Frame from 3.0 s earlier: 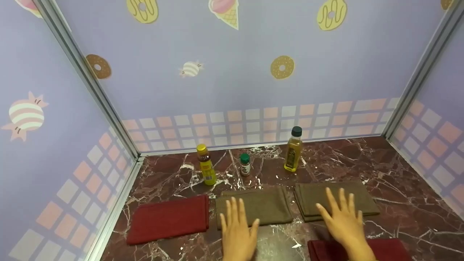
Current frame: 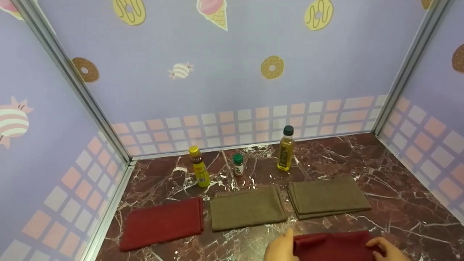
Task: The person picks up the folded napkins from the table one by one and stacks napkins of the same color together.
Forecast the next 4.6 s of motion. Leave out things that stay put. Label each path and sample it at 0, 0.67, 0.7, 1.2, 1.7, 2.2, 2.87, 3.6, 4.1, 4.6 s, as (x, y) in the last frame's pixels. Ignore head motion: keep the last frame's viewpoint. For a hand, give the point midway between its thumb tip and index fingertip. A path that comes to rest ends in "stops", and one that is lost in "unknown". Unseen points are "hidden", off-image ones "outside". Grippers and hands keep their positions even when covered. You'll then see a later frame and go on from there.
folded red napkin: (336, 250) (295, 239) (291, 238) (255, 231) (223, 230) (191, 234) (166, 232) (161, 226) stops
left hand: (291, 244) (254, 232) (252, 232) (214, 222) (180, 231) (150, 234) (126, 238) (118, 228) (118, 230) (130, 227)

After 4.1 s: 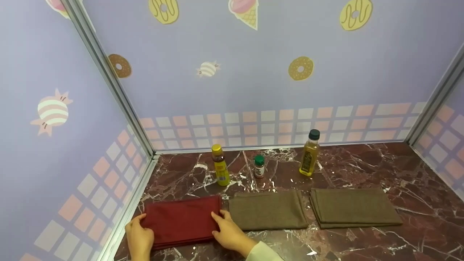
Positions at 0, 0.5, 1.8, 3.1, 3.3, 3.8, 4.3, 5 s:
folded olive-brown napkin: (268, 210) (268, 210) (268, 210) (272, 213) (272, 214) (277, 212) (300, 206) (337, 200)
left hand: (141, 221) (152, 219) (240, 197) (240, 210) (238, 208) (245, 210) (265, 204) (299, 197)
right hand: (210, 218) (218, 213) (291, 192) (291, 209) (293, 210) (301, 206) (323, 198) (365, 195)

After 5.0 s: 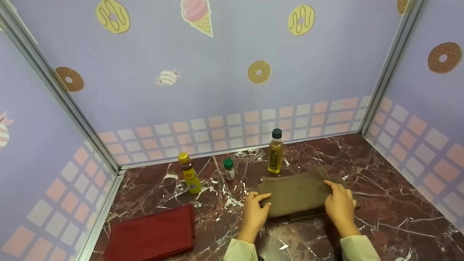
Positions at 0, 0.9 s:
folded olive-brown napkin: (294, 194) (316, 196)
left hand: (267, 195) (288, 197)
right hand: (326, 185) (347, 187)

